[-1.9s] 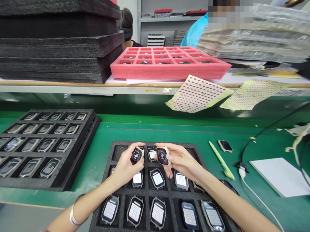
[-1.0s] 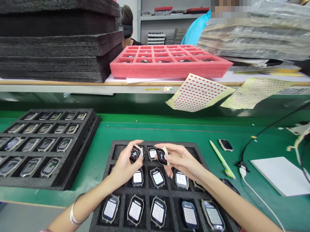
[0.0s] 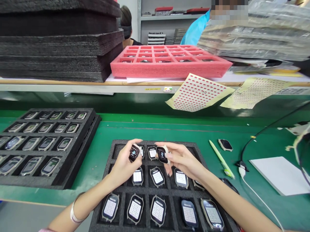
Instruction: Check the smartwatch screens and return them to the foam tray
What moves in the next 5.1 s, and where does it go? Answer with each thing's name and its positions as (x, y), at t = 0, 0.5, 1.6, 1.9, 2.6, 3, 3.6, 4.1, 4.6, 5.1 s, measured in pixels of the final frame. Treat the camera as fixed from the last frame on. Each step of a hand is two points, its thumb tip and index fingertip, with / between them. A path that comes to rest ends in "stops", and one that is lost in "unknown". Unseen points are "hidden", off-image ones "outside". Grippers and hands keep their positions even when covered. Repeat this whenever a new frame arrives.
left hand: (139, 154)/(141, 140) (144, 155)/(144, 140) (143, 157)/(145, 147) (144, 158)/(145, 145) (144, 157)/(145, 142) stops
right hand: (166, 154)/(155, 143) (163, 150)/(155, 143) (163, 157)/(155, 147) (163, 157)/(154, 144) (162, 157)/(154, 144) (163, 158)/(154, 145) (163, 158)/(154, 146) (162, 158)/(154, 146) (161, 159)/(153, 147) (163, 156)/(155, 144)

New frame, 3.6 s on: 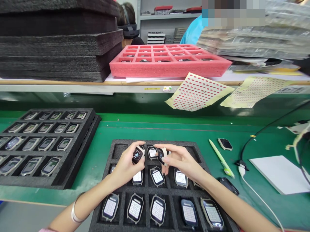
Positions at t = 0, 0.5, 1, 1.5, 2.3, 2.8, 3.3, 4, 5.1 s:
right hand: (162, 158)/(153, 146) (161, 158)/(153, 146) (161, 158)/(153, 147) (162, 156)/(155, 144) (164, 154)/(156, 140) (163, 154)/(156, 140) (162, 155)/(155, 140) (162, 160)/(154, 146) (163, 159)/(155, 148)

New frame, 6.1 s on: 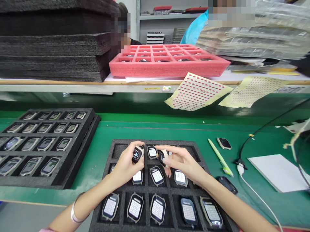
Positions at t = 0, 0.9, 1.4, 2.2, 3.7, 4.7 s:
silver square smartwatch: (137, 155) (136, 155) (141, 153) (143, 155) (150, 128) (148, 126)
silver square smartwatch: (162, 157) (164, 157) (162, 155) (162, 156) (175, 126) (172, 126)
left hand: (141, 156)/(144, 145) (139, 156)/(143, 143) (144, 155)/(145, 142) (145, 156)/(148, 143) (157, 129)/(161, 113) (155, 128)/(157, 110)
right hand: (163, 159)/(154, 148) (165, 159)/(157, 146) (165, 148)/(157, 147) (163, 154)/(155, 141) (180, 130)/(169, 111) (174, 133)/(166, 113)

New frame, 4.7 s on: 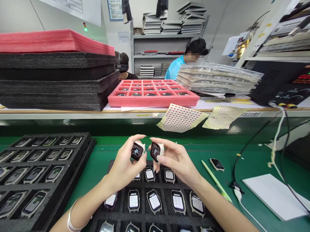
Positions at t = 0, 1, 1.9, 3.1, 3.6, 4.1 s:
silver square smartwatch: (138, 151) (138, 152) (138, 154) (138, 175) (139, 177) (139, 178)
silver square smartwatch: (156, 151) (157, 153) (156, 155) (156, 173) (158, 178) (159, 178)
left hand: (144, 153)/(145, 137) (145, 154)/(146, 138) (144, 156)/(146, 140) (139, 173)/(142, 164) (138, 178)/(142, 167) (140, 179)/(142, 167)
right hand: (158, 158)/(151, 140) (158, 159)/(151, 140) (158, 162)/(150, 144) (157, 172)/(150, 159) (155, 177)/(150, 162) (161, 169)/(151, 163)

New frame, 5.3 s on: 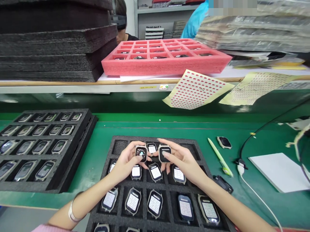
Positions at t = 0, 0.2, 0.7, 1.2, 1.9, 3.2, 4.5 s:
right hand: (163, 152)/(157, 138) (165, 152)/(158, 138) (170, 146)/(157, 140) (166, 146)/(156, 139) (167, 145)/(157, 140) (165, 149)/(157, 139) (164, 149)/(156, 140)

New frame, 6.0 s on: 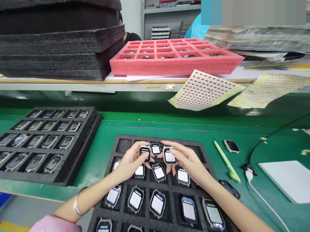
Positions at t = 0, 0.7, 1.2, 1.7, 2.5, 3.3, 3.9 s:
left hand: (150, 153)/(151, 144) (149, 158)/(148, 145) (146, 156)/(148, 145) (146, 156)/(148, 144) (144, 157)/(148, 146) (145, 159)/(149, 148) (144, 157)/(147, 143)

